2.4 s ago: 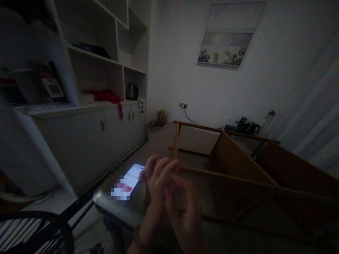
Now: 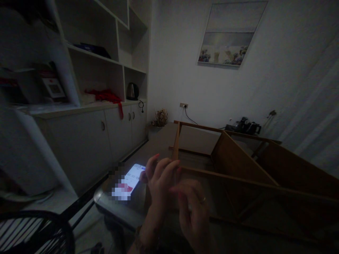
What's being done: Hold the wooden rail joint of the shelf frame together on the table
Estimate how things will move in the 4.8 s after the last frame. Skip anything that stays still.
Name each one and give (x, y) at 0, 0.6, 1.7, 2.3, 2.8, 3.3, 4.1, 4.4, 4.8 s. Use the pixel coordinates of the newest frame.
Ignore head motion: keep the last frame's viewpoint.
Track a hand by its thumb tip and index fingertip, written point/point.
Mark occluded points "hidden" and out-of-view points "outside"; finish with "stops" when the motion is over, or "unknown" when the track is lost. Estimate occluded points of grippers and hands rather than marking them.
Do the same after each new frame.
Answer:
right hand: (181, 193)/(172, 194) (165, 190)/(164, 192) (173, 196)/(168, 190) (165, 194)/(169, 195) (183, 186)/(178, 177) (174, 196)/(168, 191) (165, 189)/(166, 196) (178, 187)/(173, 176) (178, 192)/(170, 186)

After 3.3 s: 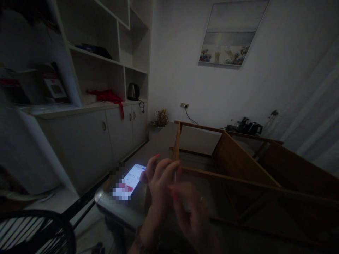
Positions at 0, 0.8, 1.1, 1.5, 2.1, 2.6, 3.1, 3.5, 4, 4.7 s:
right hand: (174, 197)/(169, 191) (165, 190)/(167, 196) (178, 188)/(173, 177) (179, 192)/(170, 187) (174, 199)/(163, 183) (174, 202)/(166, 186) (177, 186)/(168, 175) (177, 194)/(168, 188) (169, 196)/(165, 192) (179, 189)/(172, 179)

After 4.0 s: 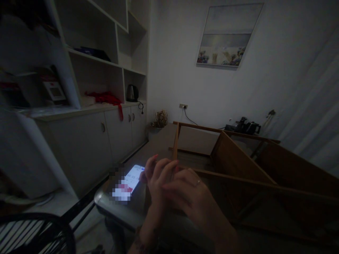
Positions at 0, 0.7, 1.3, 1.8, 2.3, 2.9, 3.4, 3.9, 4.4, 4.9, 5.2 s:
right hand: (168, 194)/(164, 190) (177, 187)/(170, 177) (172, 193)/(162, 191) (168, 186)/(167, 185) (177, 185)/(170, 179) (167, 195)/(165, 191) (174, 182)/(170, 172) (177, 189)/(166, 184) (181, 190)/(163, 186) (167, 192)/(165, 193) (166, 190)/(166, 188)

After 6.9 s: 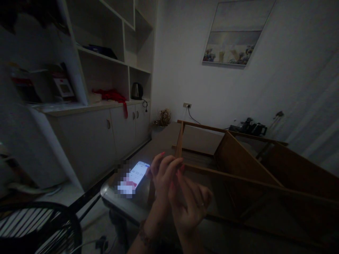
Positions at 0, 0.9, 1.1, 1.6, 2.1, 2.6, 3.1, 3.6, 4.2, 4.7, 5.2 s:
right hand: (175, 185)/(177, 177) (169, 179)/(170, 170) (172, 182)/(170, 168) (172, 182)/(178, 169) (172, 184)/(179, 165) (174, 183)/(178, 167) (176, 184)/(178, 166) (179, 184)/(174, 179) (177, 179)/(177, 175) (181, 183)/(179, 171) (177, 184)/(172, 182)

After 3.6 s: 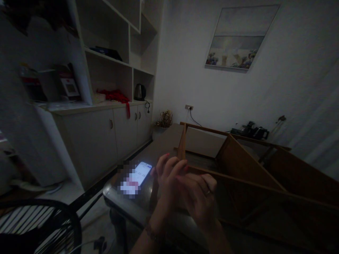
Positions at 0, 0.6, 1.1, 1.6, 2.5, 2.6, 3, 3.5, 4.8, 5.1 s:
right hand: (183, 185)/(178, 180) (181, 180)/(181, 176) (185, 184)/(184, 172) (181, 185)/(176, 183) (185, 188)/(182, 182) (187, 187)/(182, 182) (181, 180)/(175, 181) (183, 184)/(181, 182) stops

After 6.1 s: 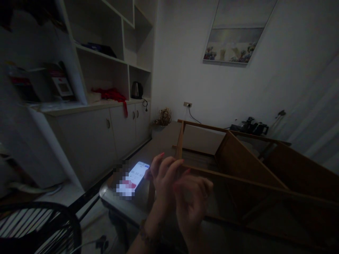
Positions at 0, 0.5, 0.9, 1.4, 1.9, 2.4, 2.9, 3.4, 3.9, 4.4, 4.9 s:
right hand: (178, 183)/(178, 185) (172, 187)/(166, 186) (173, 187)/(168, 192) (178, 188)/(176, 183) (179, 190)/(178, 183) (179, 190)/(175, 182) (173, 181)/(169, 188) (174, 184)/(174, 182) (175, 190)/(169, 188) (178, 187)/(179, 184) (183, 192)/(177, 188)

